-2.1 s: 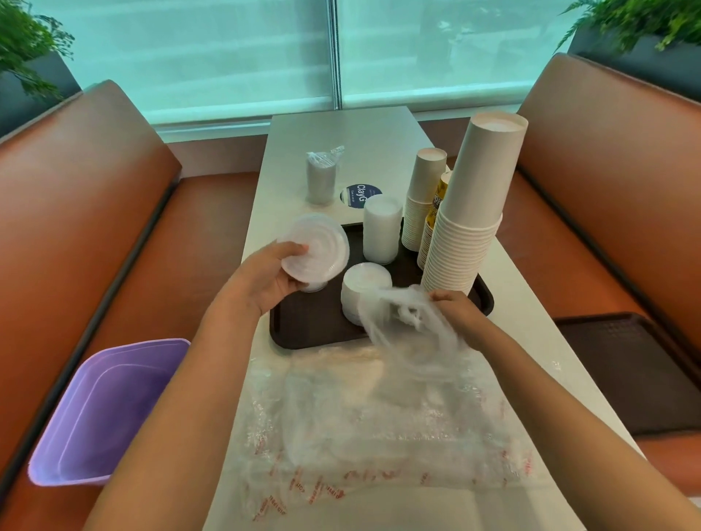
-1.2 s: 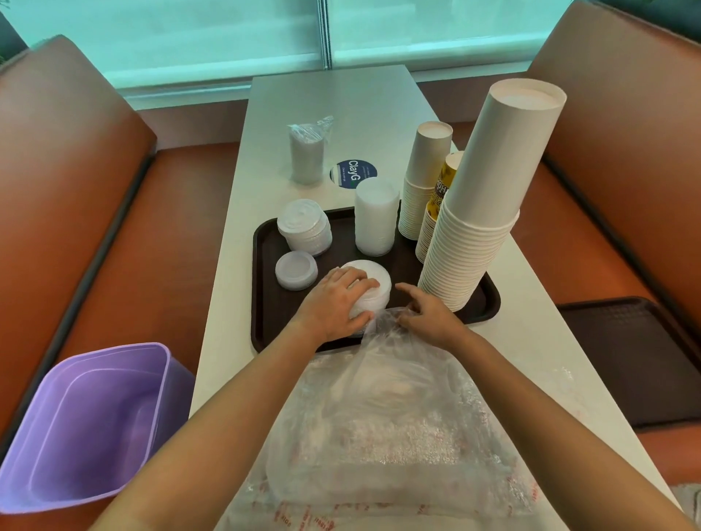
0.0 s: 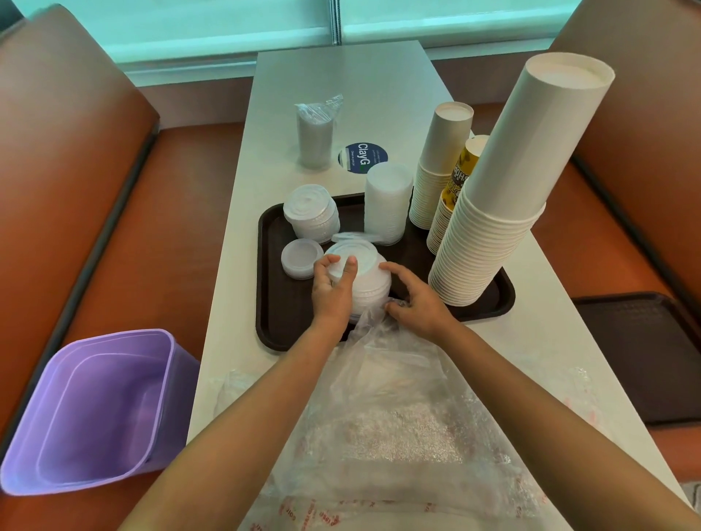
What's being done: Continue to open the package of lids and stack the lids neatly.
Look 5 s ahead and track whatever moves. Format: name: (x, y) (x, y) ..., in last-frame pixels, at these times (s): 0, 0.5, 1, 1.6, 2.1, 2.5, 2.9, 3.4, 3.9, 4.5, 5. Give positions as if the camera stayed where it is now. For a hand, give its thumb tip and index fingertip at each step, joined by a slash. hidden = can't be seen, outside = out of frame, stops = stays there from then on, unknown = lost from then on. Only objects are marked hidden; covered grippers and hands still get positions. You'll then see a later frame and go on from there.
empty clear plastic bag: (386, 383) (385, 392) (384, 396) (385, 391) (377, 399) (376, 397) (372, 399) stops
stack of large white lids: (359, 279) (359, 284) (357, 290) (355, 290) (355, 289) (352, 289) (347, 290) (353, 283) (362, 280) stops
single translucent lid: (356, 238) (356, 238) (357, 248) (362, 248) (351, 226) (352, 273) hidden hidden hidden hidden hidden
left hand: (353, 261)/(342, 259) (359, 286)/(338, 257) (344, 234)/(350, 226) (352, 253)/(355, 225) (338, 203)/(338, 200) (330, 270)/(331, 261) (333, 269)/(323, 260) (345, 273)/(333, 261) (355, 274)/(343, 267) (357, 260)/(343, 259) (354, 261)/(347, 259)
right hand: (388, 307)/(379, 265) (366, 307)/(379, 257) (367, 302)/(368, 274) (366, 304)/(366, 274) (368, 299)/(367, 270) (366, 302)/(376, 261) (360, 304)/(371, 260) (356, 306)/(375, 258) (364, 317)/(382, 273) (351, 317)/(380, 260) (352, 308)/(375, 262)

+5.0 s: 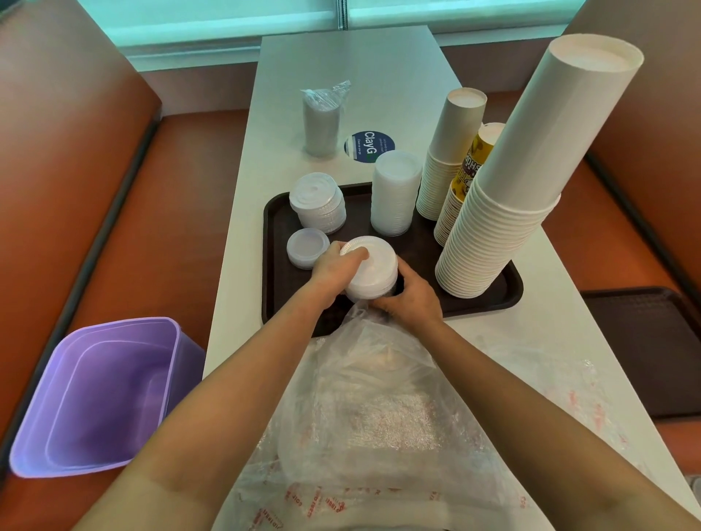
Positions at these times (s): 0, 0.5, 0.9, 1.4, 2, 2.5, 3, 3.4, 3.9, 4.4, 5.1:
empty clear plastic bag: (372, 389) (372, 388) (372, 390) (370, 389) (374, 385) (392, 374) (418, 396) (419, 432) (399, 383) (403, 402) (398, 407)
left hand: (361, 251)/(354, 249) (369, 247)/(358, 245) (368, 247)/(357, 250) (373, 243)/(356, 241) (375, 238)/(356, 238) (372, 288)/(343, 276) (388, 380)/(375, 330) (400, 371)/(408, 362) (358, 365)/(357, 364) (368, 341)/(354, 328) (318, 352)/(324, 365)
right hand: (359, 298)/(382, 252) (359, 294)/(392, 251) (361, 300)/(390, 253) (360, 298)/(391, 256) (377, 299)/(414, 249) (426, 293)/(424, 292) (467, 330)/(451, 305) (460, 348)/(450, 314) (438, 366)/(432, 357) (458, 344)/(456, 349) (488, 341)/(474, 331)

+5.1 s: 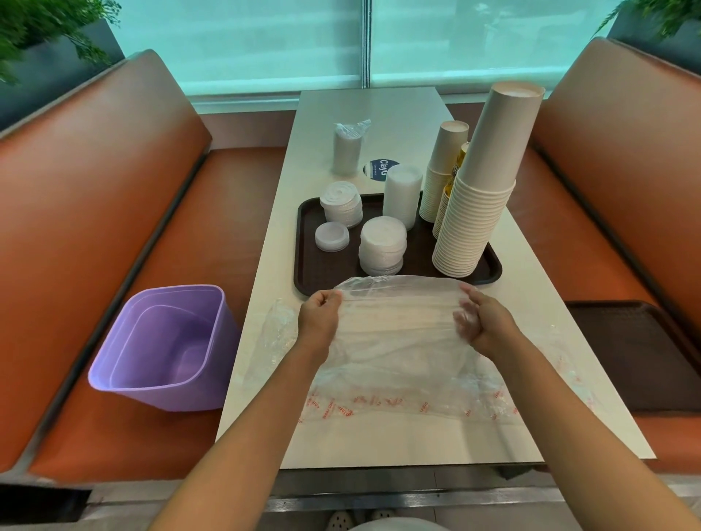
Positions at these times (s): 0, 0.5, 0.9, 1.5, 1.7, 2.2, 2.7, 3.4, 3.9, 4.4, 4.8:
empty clear plastic bag: (396, 334) (396, 351) (393, 352) (382, 356) stops
stack of large white lids: (382, 244) (382, 244) (382, 244) (382, 244) (382, 244) (382, 244) (382, 244) (389, 241) (383, 232) (368, 221) (379, 227)
left hand: (338, 292)/(342, 300) (337, 310)/(329, 314) (324, 309)/(311, 302) (373, 359)/(356, 322) (369, 360)/(341, 319) (362, 279)/(344, 251) (389, 263)/(356, 203) (399, 261)/(384, 225) (388, 254)/(371, 219) (376, 245)/(356, 211) (383, 239)/(374, 210)
right hand: (467, 293)/(457, 287) (464, 310)/(457, 307) (457, 314)/(460, 306) (389, 353)/(386, 324) (418, 342)/(422, 318) (410, 301)/(411, 286) (396, 276)/(407, 255) (383, 270)/(402, 241) (384, 269)/(401, 236) (401, 222)/(395, 226) (384, 224)/(381, 223)

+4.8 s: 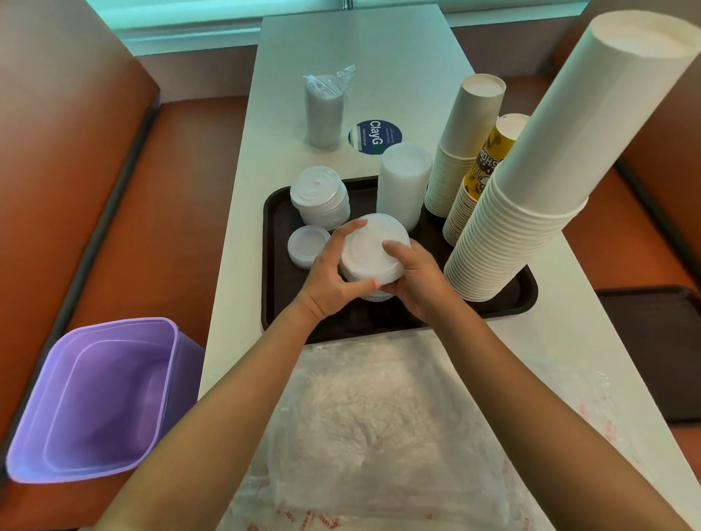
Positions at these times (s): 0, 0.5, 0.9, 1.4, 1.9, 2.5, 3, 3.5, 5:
stack of large white lids: (373, 249) (361, 256) (358, 260) (366, 271) (356, 270) (319, 254) (357, 244) (336, 231) (380, 266)
few white lids: hidden hidden hidden hidden (388, 238) (403, 228) (375, 242) hidden hidden
left hand: (381, 273)/(366, 224) (365, 280)/(352, 221) (369, 274)/(353, 217) (369, 290)/(364, 227) (363, 287)/(349, 233) (321, 240)/(308, 221) (338, 221)/(345, 212) (329, 221)/(315, 212) (380, 239)/(358, 251)
right hand: (380, 244)/(376, 233) (364, 282)/(365, 235) (387, 252)/(378, 251) (387, 244)/(382, 249) (413, 233)/(399, 229) (418, 228)/(420, 215) (386, 232)/(383, 218) (375, 288)/(402, 250) (373, 310)/(405, 240)

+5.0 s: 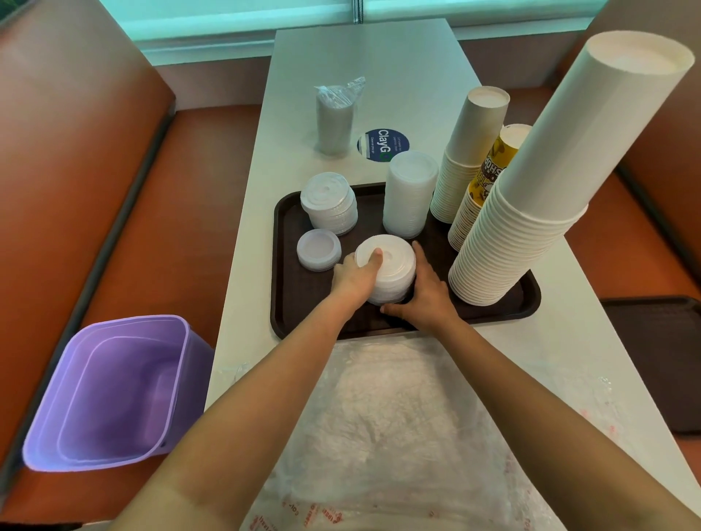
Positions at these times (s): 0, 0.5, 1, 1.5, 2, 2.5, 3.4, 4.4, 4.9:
stack of large white lids: (386, 268) (385, 263) (388, 264) (387, 267) (388, 257) (391, 249) (386, 252) (389, 241) (389, 241)
short stack of small lids: (319, 250) (319, 250) (319, 250) (319, 250) (319, 250) (319, 250) (324, 238) (323, 267) (318, 274)
left hand: (386, 242)/(364, 254) (375, 245)/(362, 243) (371, 244)/(365, 237) (375, 252)/(365, 228) (378, 252)/(370, 226) (379, 234)/(372, 211) (330, 229)/(329, 224) (338, 282)/(306, 245) (305, 152)/(297, 145)
right hand: (377, 311)/(410, 244) (375, 304)/(416, 233) (382, 292)/(407, 243) (376, 297)/(413, 243) (380, 277)/(401, 238) (379, 266)/(407, 221) (388, 254)/(395, 229) (344, 240)/(342, 223) (331, 143)/(330, 129)

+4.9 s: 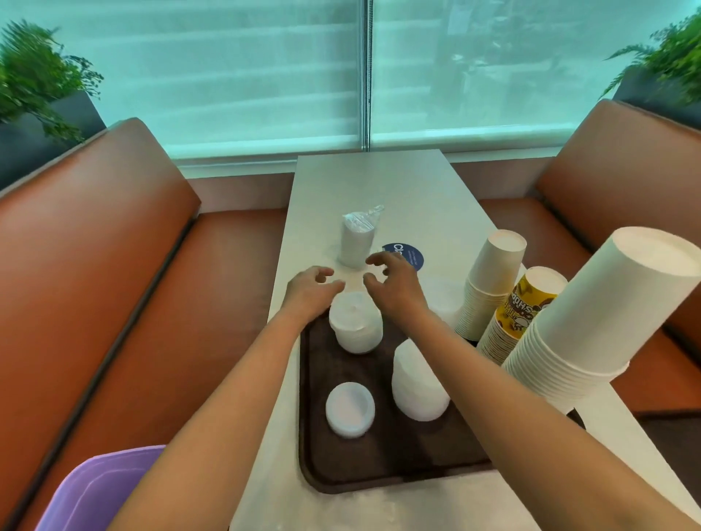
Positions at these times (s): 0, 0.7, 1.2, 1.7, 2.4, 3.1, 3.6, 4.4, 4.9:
short stack of small lids: (350, 409) (350, 409) (350, 409) (350, 409) (350, 409) (350, 409) (360, 396) (338, 400) (338, 400)
plastic-wrapped pack of lids: (356, 240) (356, 235) (347, 242) (339, 258) (398, 413) (403, 414) (412, 414) (401, 415) (396, 410)
left hand: (341, 280)/(332, 271) (338, 207)/(341, 221) (336, 233)/(345, 244) (345, 227)/(356, 232) (426, 458)/(390, 383) (407, 454)/(387, 383) (375, 425)/(372, 366) (433, 448)/(387, 369) (420, 456)/(383, 392)
right hand: (367, 274)/(365, 261) (370, 213)/(394, 214) (347, 239)/(351, 225) (341, 269)/(360, 220) (400, 456)/(418, 383) (407, 455)/(421, 385) (400, 447)/(427, 380) (388, 453)/(406, 394) (391, 463)/(404, 407)

